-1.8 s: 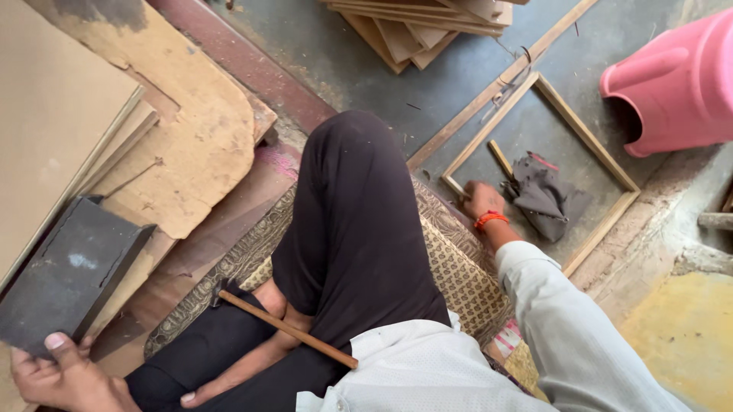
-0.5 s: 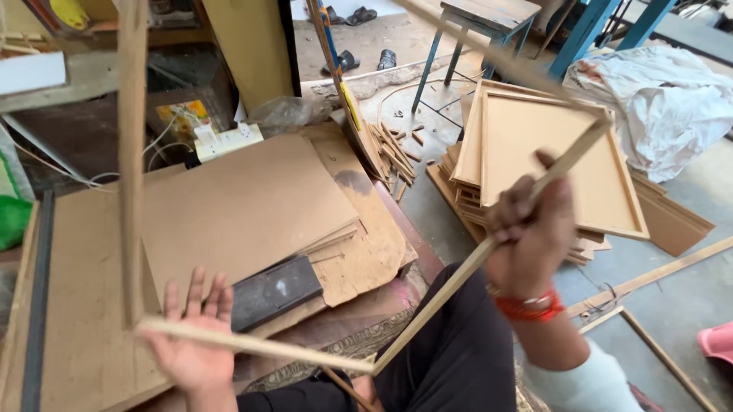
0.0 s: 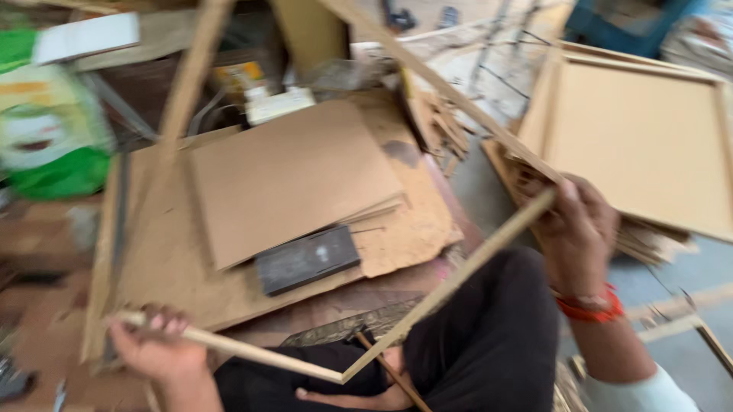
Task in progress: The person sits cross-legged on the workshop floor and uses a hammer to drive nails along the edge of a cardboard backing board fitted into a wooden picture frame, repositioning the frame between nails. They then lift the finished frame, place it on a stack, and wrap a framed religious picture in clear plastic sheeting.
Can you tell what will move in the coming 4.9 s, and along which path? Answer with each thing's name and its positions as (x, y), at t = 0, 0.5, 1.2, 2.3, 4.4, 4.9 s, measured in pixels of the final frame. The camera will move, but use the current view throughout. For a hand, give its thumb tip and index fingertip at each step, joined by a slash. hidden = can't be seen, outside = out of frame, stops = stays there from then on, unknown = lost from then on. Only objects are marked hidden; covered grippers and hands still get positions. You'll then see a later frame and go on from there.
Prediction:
thin wooden picture frame: (326, 189) (278, 165) (314, 260) (252, 186) (185, 324) (185, 324)
left hand: (111, 325)/(140, 319) (11, 303)/(37, 289) (129, 319)/(106, 302) (89, 270)/(87, 258) outside unknown
right hand: (567, 181)/(545, 180) (511, 184)/(506, 183) (471, 167)/(464, 160) (446, 127)/(437, 112) unknown

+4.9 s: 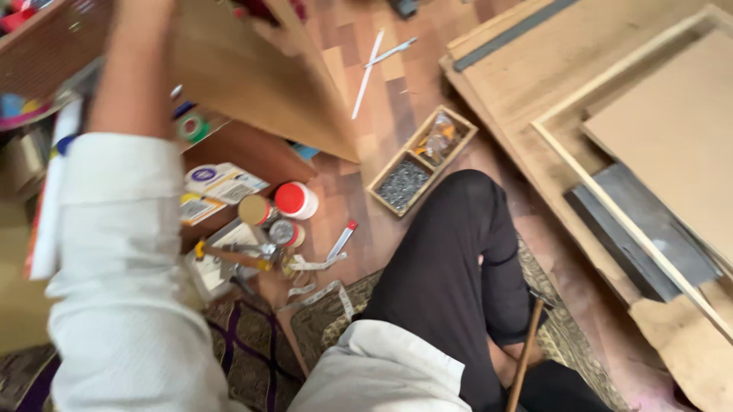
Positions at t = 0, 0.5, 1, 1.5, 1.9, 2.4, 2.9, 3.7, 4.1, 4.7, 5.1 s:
tan backing board: (411, 117) (569, 148) outside (713, 200) (706, 200) (691, 200) (720, 190) outside (681, 236) outside (700, 192)

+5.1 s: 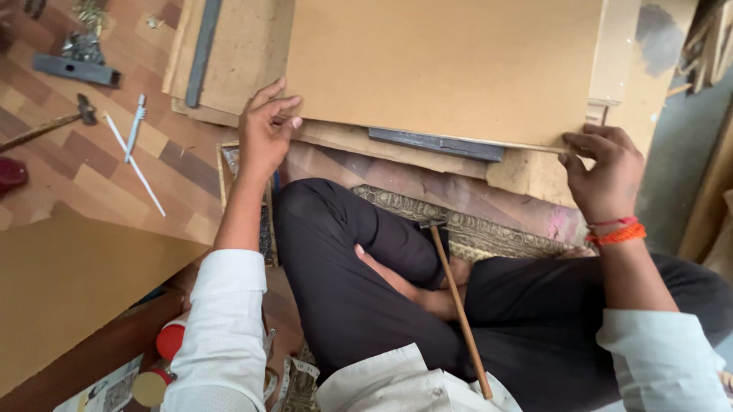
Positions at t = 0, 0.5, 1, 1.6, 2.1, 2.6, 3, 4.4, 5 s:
tan backing board: (441, 66) (429, 58) (390, 15) (384, 34) (364, 57) (378, 72) (387, 94) (405, 65) (388, 70)
small hammer with wooden handle: (460, 307) (460, 307) (460, 307) (460, 307) (460, 307) (460, 307) (460, 307) (511, 186) (503, 192)
left hand: (300, 120)/(298, 95) (279, 105)/(271, 96) (235, 75)/(220, 66) (247, 217)/(245, 217) (263, 242)/(261, 235) (374, 141)/(375, 130) (470, 113)/(468, 105) (447, 118)/(469, 95) (448, 117)/(471, 93)
right hand: (564, 154)/(571, 137) (540, 147)/(546, 136) (484, 129)/(485, 124) (484, 129)/(486, 123) (485, 129)/(482, 123) (488, 134)/(482, 126) (485, 169)/(486, 143) (531, 250)/(537, 224) (514, 257)/(520, 221)

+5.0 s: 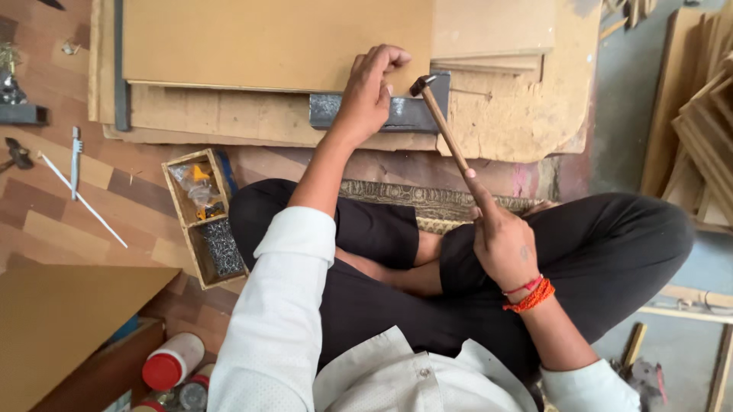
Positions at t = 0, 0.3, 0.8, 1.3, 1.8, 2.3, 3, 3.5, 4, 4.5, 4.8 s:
tan backing board: (275, 44) (259, 89) (259, 89) (259, 89) outside outside outside outside outside (452, 18) (449, 29)
small hammer with wooden handle: (456, 154) (463, 164) (459, 137) (446, 104) (455, 123) (481, 121) (408, 137) (389, 129) (391, 129) (412, 140) (401, 136)
left hand: (385, 88)/(401, 59) (386, 136)/(391, 97) (161, 295)/(134, 260) (122, 106)/(104, 96) (168, 18)/outside (311, 99)/(305, 80) (292, 128)/(280, 101) unknown
right hand: (474, 216)/(472, 179) (476, 219)/(473, 179) (500, 179)/(465, 134) (481, 149)/(454, 110) (481, 186)/(473, 138) (498, 186)/(504, 140) (438, 202)/(432, 157) (419, 202)/(418, 160) (426, 205)/(423, 159) (432, 197)/(428, 156) (427, 194)/(419, 157)

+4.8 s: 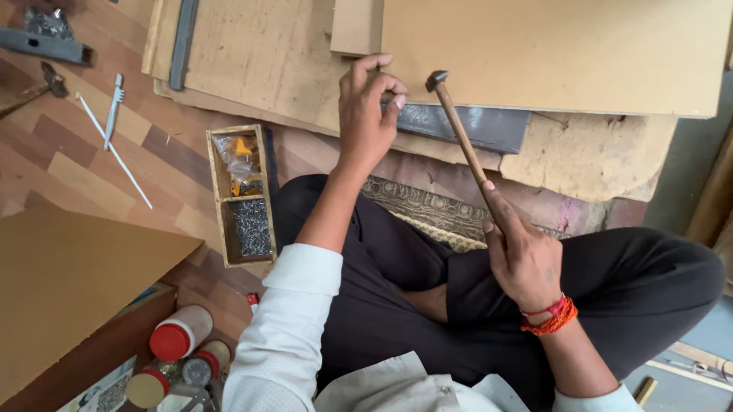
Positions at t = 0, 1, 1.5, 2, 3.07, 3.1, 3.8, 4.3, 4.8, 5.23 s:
tan backing board: (552, 55) (550, 57) (550, 60) (546, 58) (511, 71) stops
small hammer with wooden handle: (472, 158) (462, 159) (447, 169) (472, 160) (489, 175) (491, 174) (504, 178) (503, 163) (547, 154) (497, 170)
left hand: (400, 102)/(397, 95) (384, 94)/(383, 67) (386, 96)/(373, 65) (389, 95)/(373, 64) (262, 236)/(259, 229) (262, 233)/(258, 228) (420, 109)/(420, 102) (438, 110)/(434, 104) (425, 109)/(421, 109) (424, 110)/(422, 112)
right hand: (487, 224)/(489, 185) (470, 236)/(484, 210) (477, 229)/(478, 199) (487, 236)/(495, 204) (495, 244)/(508, 208) (495, 244)/(509, 208) (507, 247)/(522, 212) (516, 242)/(527, 210) (524, 242)/(539, 210) (513, 247)/(517, 211)

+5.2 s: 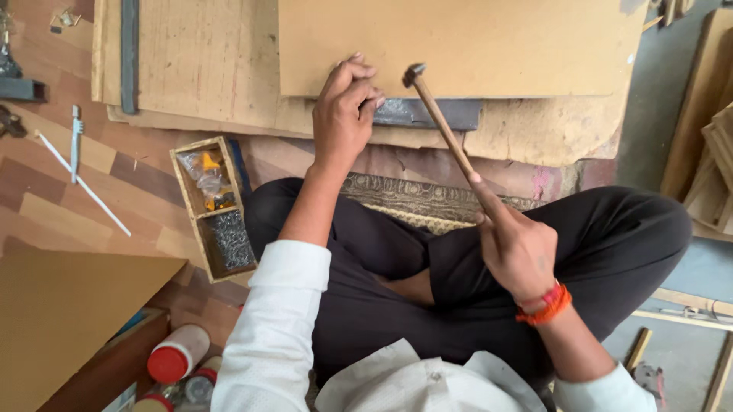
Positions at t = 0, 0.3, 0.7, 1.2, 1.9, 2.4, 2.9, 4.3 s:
tan backing board: (450, 46) (446, 44) (407, 53) (407, 53) (402, 59) (398, 58) (398, 51) (375, 51)
small hammer with wooden handle: (455, 147) (460, 154) (495, 178) (489, 184) (480, 166) (510, 152) (461, 155) (488, 177)
left hand: (377, 97)/(375, 99) (369, 96)/(363, 98) (245, 139)/(231, 135) (242, 242)/(237, 237) (410, 93)/(403, 89) (395, 97)/(393, 91) (389, 95)/(383, 97) (232, 182)/(225, 175)
right hand: (482, 220)/(478, 184) (480, 228)/(479, 189) (509, 248)/(512, 211) (503, 249)/(507, 212) (497, 235)/(502, 201) (499, 226)/(508, 193) (493, 229)/(494, 195) (497, 237)/(505, 200)

